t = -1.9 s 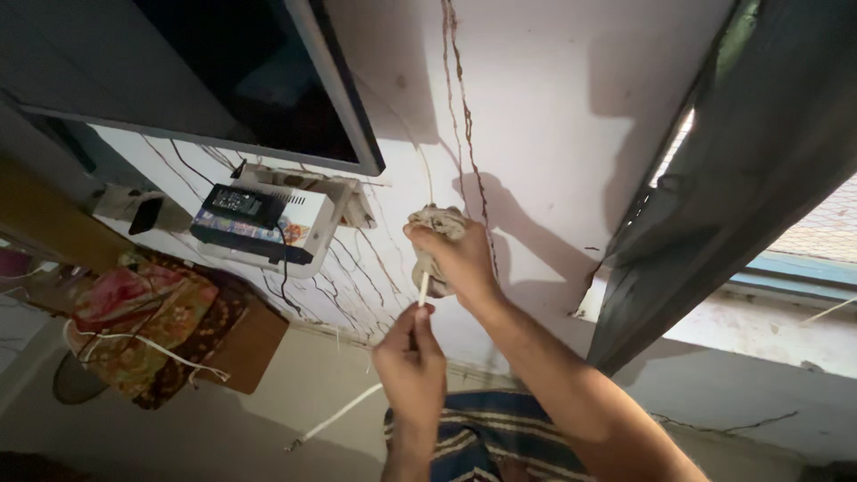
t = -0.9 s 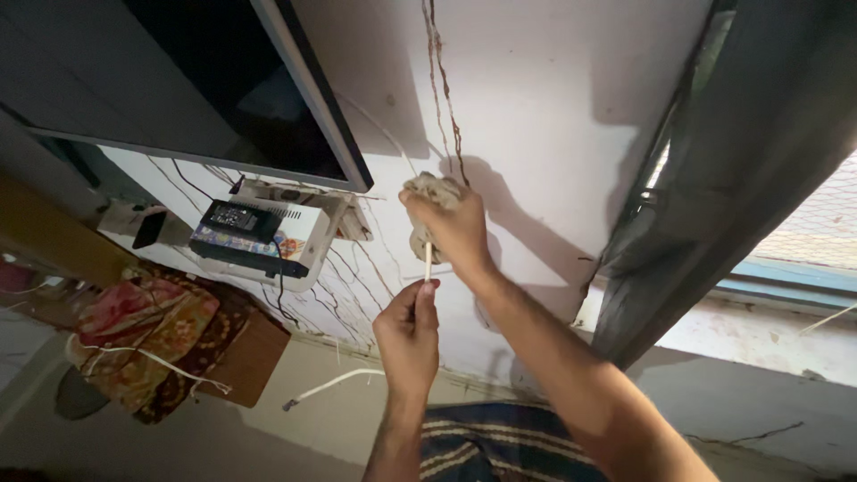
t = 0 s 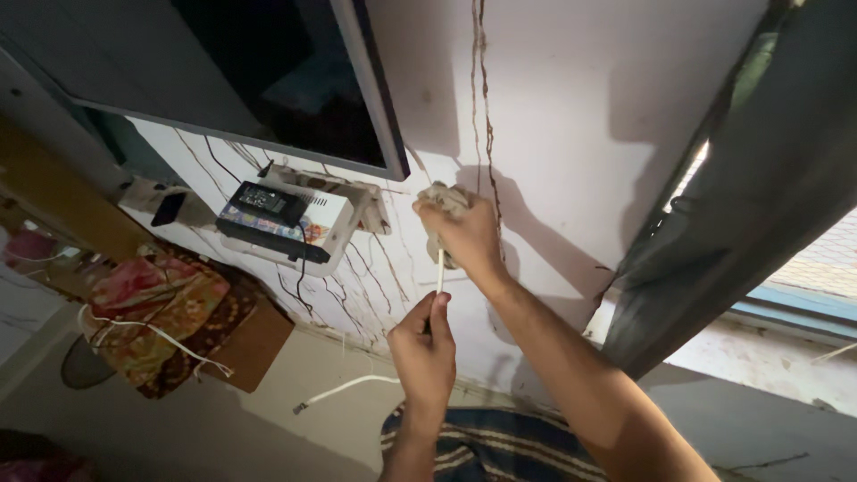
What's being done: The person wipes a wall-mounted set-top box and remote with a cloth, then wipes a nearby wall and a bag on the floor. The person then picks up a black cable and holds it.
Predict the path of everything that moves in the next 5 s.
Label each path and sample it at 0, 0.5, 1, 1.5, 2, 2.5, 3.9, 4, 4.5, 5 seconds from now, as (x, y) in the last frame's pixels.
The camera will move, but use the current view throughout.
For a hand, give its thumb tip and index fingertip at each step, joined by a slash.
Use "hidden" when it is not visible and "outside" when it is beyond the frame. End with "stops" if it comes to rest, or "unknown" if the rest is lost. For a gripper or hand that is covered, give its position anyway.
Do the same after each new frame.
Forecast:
crumpled beige cloth: (445, 206) (464, 252) (459, 255) (461, 249) (465, 245) (457, 257) (447, 272) (450, 270) (470, 251) (480, 242)
white coaxial cable: (439, 280) (445, 290) (440, 293) (445, 287) (448, 284) (434, 294) (418, 312) (420, 309) (443, 293) (455, 279)
left hand: (440, 297)/(445, 298) (445, 301)/(453, 297) (442, 300)/(448, 296) (445, 295)/(453, 287) (448, 294)/(454, 286) (435, 303)/(447, 309) (418, 321)/(433, 318) (423, 316)/(439, 320) (446, 300)/(457, 304) (458, 285)/(466, 286)
right hand: (419, 204)/(424, 202) (437, 251)/(443, 252) (436, 257)/(444, 255) (435, 247)/(449, 249) (439, 245)/(447, 247) (427, 253)/(436, 251) (411, 267)/(423, 263) (412, 267)/(427, 260) (436, 247)/(447, 242) (449, 238)/(460, 243)

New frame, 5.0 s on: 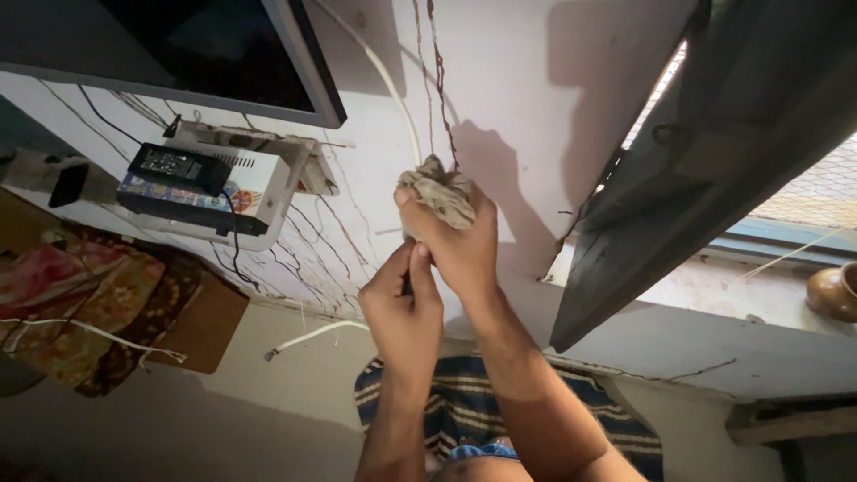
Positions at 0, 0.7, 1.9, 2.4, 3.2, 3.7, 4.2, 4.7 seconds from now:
left hand: (419, 249)/(427, 248) (422, 233)/(430, 230) (417, 245)/(425, 238) (417, 249)/(426, 249) (411, 250)/(421, 256) (419, 244)/(429, 248) stops
right hand: (403, 195)/(417, 199) (408, 179)/(418, 177) (401, 190)/(410, 188) (402, 194)/(410, 193) (397, 197)/(404, 196) (406, 191)/(410, 189) stops

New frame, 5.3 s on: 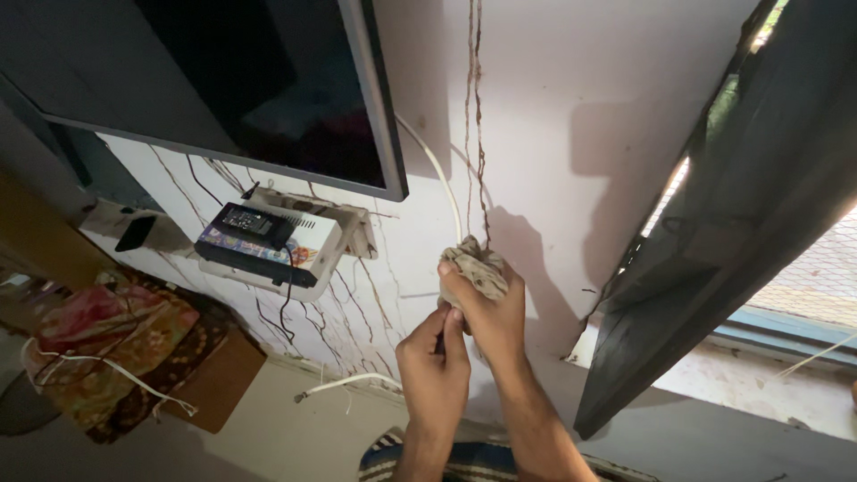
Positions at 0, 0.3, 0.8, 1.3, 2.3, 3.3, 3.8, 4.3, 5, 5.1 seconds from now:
crumpled beige cloth: (474, 269) (473, 271) (472, 272) (472, 272) (474, 272) (474, 272) (455, 276) (438, 296) (455, 282) (458, 278)
white coaxial cable: (450, 307) (448, 309) (448, 311) (448, 310) (451, 309) (458, 307) (432, 314) (411, 334) (427, 317) (429, 312)
left hand: (454, 314)/(462, 318) (453, 315)/(462, 321) (453, 315)/(459, 321) (454, 315)/(461, 327) (454, 316)/(461, 312) (458, 311)/(463, 312) (430, 322)/(434, 314) (407, 342)/(415, 337) (424, 326)/(431, 322) (427, 319)/(433, 315)
right hand: (446, 267)/(450, 266) (444, 270)/(447, 268) (444, 272)/(450, 270) (444, 269)/(449, 266) (446, 270)/(451, 267) (448, 266)/(452, 263) (425, 272)/(432, 278) (405, 292)/(416, 293) (424, 277)/(435, 281) (428, 272)/(439, 274)

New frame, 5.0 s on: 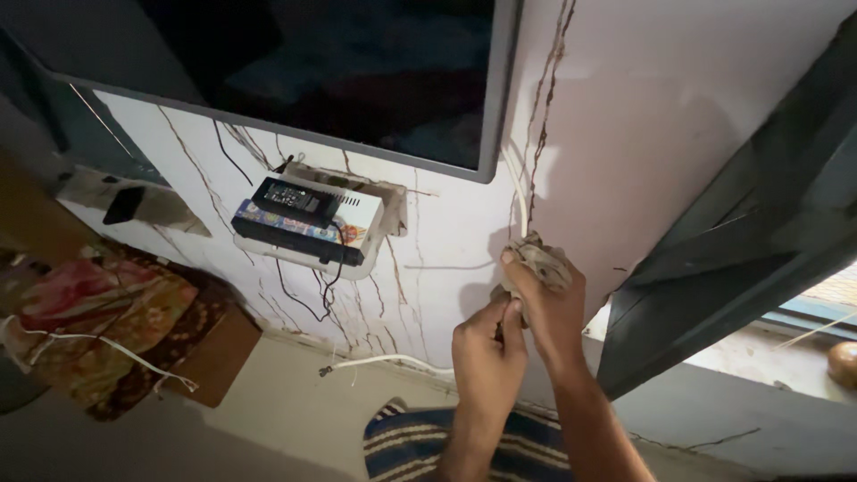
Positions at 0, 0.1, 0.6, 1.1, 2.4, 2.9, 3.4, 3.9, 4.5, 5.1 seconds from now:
crumpled beige cloth: (540, 262) (543, 259) (552, 244) (552, 239) (548, 240) (548, 242) (542, 232) (529, 219) (544, 183) (533, 178)
white coaxial cable: (513, 296) (516, 292) (528, 276) (529, 269) (525, 270) (524, 270) (525, 267) (508, 251) (521, 251) (523, 254)
left hand: (514, 305)/(517, 301) (519, 299)/(521, 295) (533, 283)/(534, 283) (533, 274)/(532, 275) (529, 275)/(529, 280) (527, 274)/(529, 277) (526, 275)/(528, 273) (513, 252)/(516, 260) (526, 260)/(519, 259) (537, 268)/(528, 266)
right hand: (509, 257)/(515, 262) (513, 253)/(519, 255) (524, 239)/(525, 244) (524, 231)/(524, 231) (520, 234)/(517, 231) (519, 236)/(517, 236) (516, 224)/(515, 221) (504, 215)/(500, 211) (522, 175)/(517, 176) (514, 167)/(514, 177)

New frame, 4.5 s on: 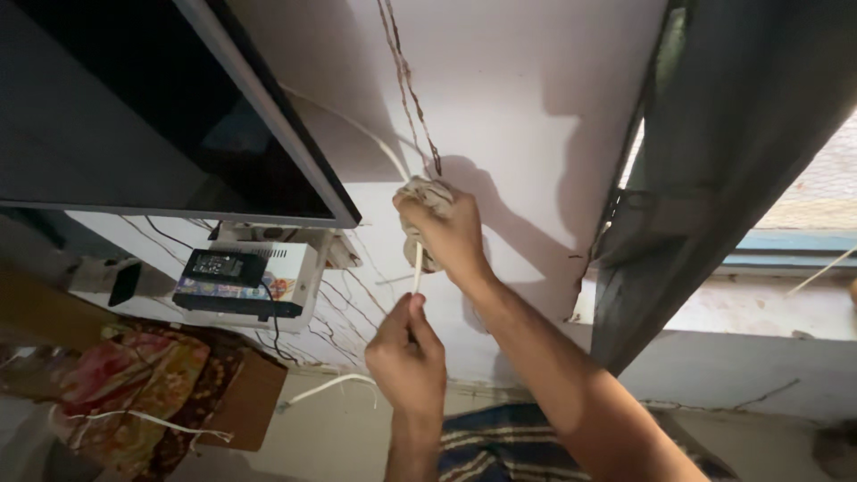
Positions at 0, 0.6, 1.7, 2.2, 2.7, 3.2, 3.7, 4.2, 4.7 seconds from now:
crumpled beige cloth: (427, 204) (418, 200) (423, 245) (466, 274) (460, 284) (499, 279) (473, 316) (392, 376) (295, 421)
white coaxial cable: (416, 281) (420, 282) (422, 289) (445, 274) (446, 279) (440, 310) (406, 303) (353, 324) (353, 324)
left hand: (414, 294)/(413, 291) (428, 299)/(425, 295) (408, 303)/(406, 295) (422, 295)/(424, 292) (423, 296)/(416, 287) (435, 304)/(416, 296) (393, 321)/(371, 309) (331, 363)/(301, 344) (202, 463)/(218, 431)
right hand: (400, 201)/(397, 203) (393, 194)/(398, 203) (394, 242)/(397, 241) (493, 270)/(471, 249) (468, 296)/(452, 284) (535, 273)/(514, 237) (509, 308)/(490, 269) (416, 371)/(411, 317) (326, 401)/(320, 371)

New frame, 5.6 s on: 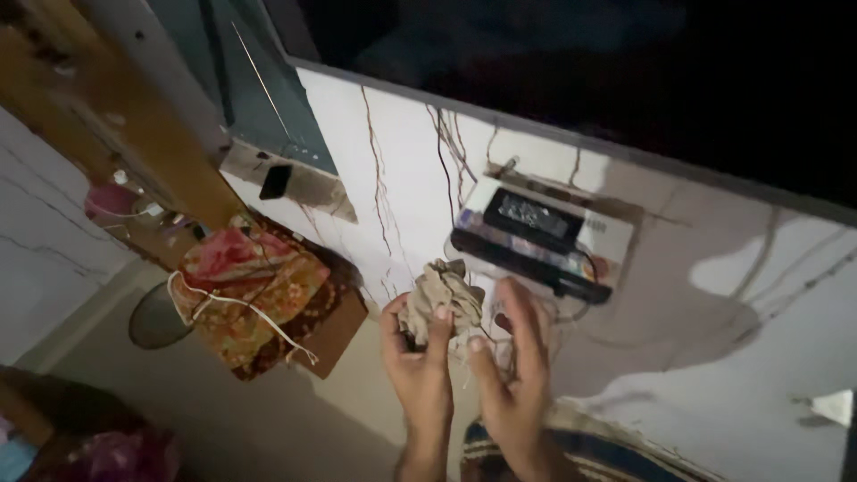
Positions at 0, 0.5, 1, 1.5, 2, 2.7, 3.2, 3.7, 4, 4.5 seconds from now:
crumpled beige cloth: (443, 305) (425, 232) (417, 230) (413, 251) (423, 216) (514, 249) (531, 267) (478, 216) (472, 207) (475, 244)
left hand: (441, 314)/(420, 299) (430, 246)/(423, 230) (413, 244)/(419, 231) (409, 266)/(420, 249) (420, 227)/(427, 215) (508, 248)/(505, 229) (516, 252)/(517, 242) (469, 209)/(473, 194) (444, 208)/(456, 181) (462, 231)/(457, 219)
right hand: (478, 341)/(509, 286) (441, 254)/(445, 223) (406, 272)/(423, 239) (401, 285)/(419, 259) (417, 252)/(435, 224) (519, 283)/(533, 267) (560, 305)/(565, 289) (475, 241)/(492, 215) (462, 230)/(491, 208) (476, 262)/(499, 249)

